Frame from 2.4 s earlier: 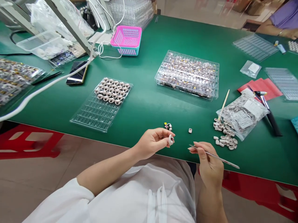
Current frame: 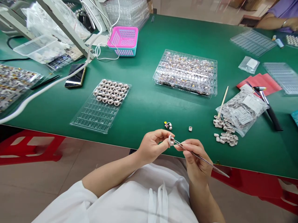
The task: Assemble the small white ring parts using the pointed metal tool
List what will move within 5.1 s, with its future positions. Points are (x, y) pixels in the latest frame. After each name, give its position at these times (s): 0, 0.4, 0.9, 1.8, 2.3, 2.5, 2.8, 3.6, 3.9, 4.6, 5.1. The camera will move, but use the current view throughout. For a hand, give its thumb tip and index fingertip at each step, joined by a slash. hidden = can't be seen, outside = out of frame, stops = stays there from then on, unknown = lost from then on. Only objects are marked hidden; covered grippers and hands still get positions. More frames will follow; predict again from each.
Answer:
pointed metal tweezers: (201, 159) (200, 158) (200, 158) (200, 158) (201, 158) (218, 163) (203, 156) (186, 136) (183, 136) stops
right hand: (186, 152)/(185, 148) (184, 152)/(184, 147) (185, 153)/(184, 149) (185, 152)/(184, 148) (185, 152)/(183, 149) (200, 153)/(191, 150) (190, 149)/(181, 147) (172, 140)/(173, 142) (173, 143)/(173, 145) (173, 143)/(173, 145) (176, 143)/(174, 145)

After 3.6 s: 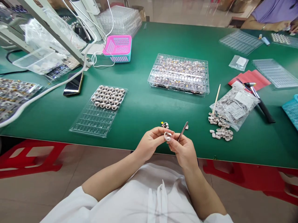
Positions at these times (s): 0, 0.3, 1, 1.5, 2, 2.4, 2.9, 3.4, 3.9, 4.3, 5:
pointed metal tweezers: (182, 133) (179, 133) (178, 135) (180, 135) (184, 137) (184, 142) (184, 143) (183, 155) (178, 160) (180, 159) (187, 127)
white ring-shaped earbud housing: (168, 137) (169, 141) (169, 142) (171, 142) (173, 142) (170, 145) (172, 145) (171, 143) (172, 143) (172, 143) (169, 131)
small white cap: (187, 127) (187, 127) (187, 127) (187, 127) (187, 127) (187, 127) (187, 127) (187, 127) (187, 127) (187, 127) (182, 129)
left hand: (169, 135)/(171, 133) (169, 140)/(171, 137) (165, 140)/(171, 138) (167, 140)/(173, 138) (169, 142)/(175, 137) (170, 144)/(173, 141) (173, 145)/(172, 142) (173, 142)/(172, 140) (173, 142)/(173, 140) (175, 142)/(174, 141) (171, 132)/(169, 131)
right hand: (168, 138)/(170, 140) (169, 141)/(170, 143) (169, 141)/(170, 143) (172, 140)/(171, 143) (174, 141)/(174, 142) (173, 144)/(175, 142) (173, 143)/(173, 144) (175, 147)/(174, 142) (176, 149)/(174, 145) (177, 149)/(174, 146) (187, 128)/(185, 126)

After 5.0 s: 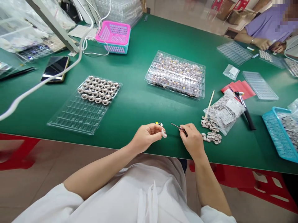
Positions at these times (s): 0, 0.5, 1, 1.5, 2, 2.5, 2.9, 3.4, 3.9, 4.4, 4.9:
pointed metal tweezers: (181, 129) (174, 138) (174, 141) (175, 141) (178, 143) (176, 143) (177, 144) (178, 145) (177, 143) (177, 140) (175, 139)
white ring-shaped earbud housing: (164, 133) (166, 139) (162, 137) (162, 138) (163, 141) (163, 143) (164, 143) (165, 143) (164, 143) (166, 143) (167, 144)
small white cap: (176, 132) (172, 134) (169, 137) (169, 137) (167, 141) (166, 142) (166, 142) (167, 141) (166, 141) (166, 140) hidden
left hand: (165, 134)/(164, 133) (168, 138)/(166, 136) (164, 136)/(162, 135) (164, 136)/(162, 134) (165, 139)/(164, 137) (164, 141)/(165, 139) (164, 142)/(168, 139) (165, 141)/(170, 138) (163, 142)/(170, 138) (161, 142)/(169, 138) (165, 145)/(170, 139)
right hand: (181, 130)/(179, 128) (172, 139)/(173, 132) (169, 141)/(171, 139) (169, 142)/(171, 138) (170, 143)/(168, 140) (168, 144)/(166, 140) (168, 144)/(167, 139) (168, 144)/(167, 141) (167, 144)/(167, 139) stops

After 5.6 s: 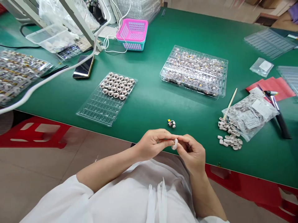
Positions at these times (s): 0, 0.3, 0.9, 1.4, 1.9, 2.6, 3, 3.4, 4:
pointed metal tweezers: (188, 147) (190, 156) (187, 156) (192, 159) (197, 162) (185, 153) (181, 157) (182, 160) (179, 167)
white ring-shaped earbud housing: (175, 144) (176, 152) (179, 154) (186, 154) (181, 153) (181, 145) (180, 146) (185, 147) (180, 149)
left hand: (175, 143)/(180, 140) (179, 150)/(176, 139) (180, 150)/(175, 137) (181, 167)/(190, 140) (180, 159)/(186, 142) (180, 149)/(181, 142) (179, 141)/(173, 142) (179, 148)/(181, 139) (180, 156)/(185, 146)
right hand: (176, 144)/(175, 139) (176, 151)/(174, 139) (178, 152)/(174, 141) (179, 151)/(176, 144) (178, 153)/(171, 150) (178, 146)/(177, 137) (178, 147)/(179, 138) (179, 149)/(177, 140) (177, 152)/(174, 145)

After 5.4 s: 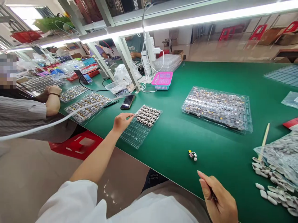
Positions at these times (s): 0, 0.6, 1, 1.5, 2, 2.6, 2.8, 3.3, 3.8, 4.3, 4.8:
pointed metal tweezers: (212, 193) (220, 188) (196, 159) (221, 180) (214, 178) (207, 185) (206, 186) (202, 197) (214, 189) (210, 179) (212, 174)
white ring part with yellow tab and electronics: (193, 155) (193, 155) (190, 154) (202, 171) (203, 175) (203, 177) stops
left hand: (134, 117)/(135, 116) (134, 123)/(137, 121) (190, 161)/(194, 151) (204, 173)/(206, 173) (204, 178)/(205, 178) (199, 179)/(200, 179) (201, 180)/(200, 183) (201, 178)/(200, 176) (200, 177)/(198, 170) (200, 175)/(201, 167) (199, 177)/(200, 170)
right hand: (203, 185)/(199, 173) (210, 179)/(205, 172) (197, 161)/(194, 154) (207, 180)/(206, 170) (206, 179)/(204, 176) (207, 183)/(204, 177) (207, 183)/(206, 178) (208, 187)/(203, 183) (203, 184)/(204, 176) (205, 179)/(202, 176) (205, 179)/(203, 177)

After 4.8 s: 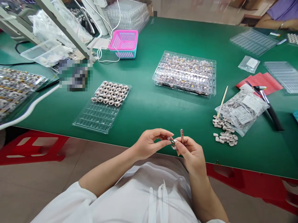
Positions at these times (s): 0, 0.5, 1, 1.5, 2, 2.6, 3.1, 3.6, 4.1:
pointed metal tweezers: (182, 138) (183, 138) (181, 146) (180, 141) (183, 150) (184, 154) (186, 162) (186, 165) hidden
white ring part with yellow tab and electronics: (173, 142) (174, 144) (173, 142) (174, 140) (172, 142) (172, 144) (170, 152) (168, 151) (174, 145)
left hand: (171, 143)/(172, 137) (171, 143)/(174, 140) (171, 140)/(177, 137) (174, 142)/(176, 136) (175, 146)/(174, 139) (176, 148)/(171, 144) (172, 161)/(167, 147) (172, 159)/(166, 147) (177, 153)/(173, 146)
right hand: (177, 143)/(175, 142) (178, 143)/(175, 143) (177, 146)/(175, 142) (176, 143)/(175, 141) (175, 146)/(173, 142) (175, 147)/(173, 146) (173, 153)/(170, 153) (172, 153)/(169, 153) (177, 149)/(176, 145)

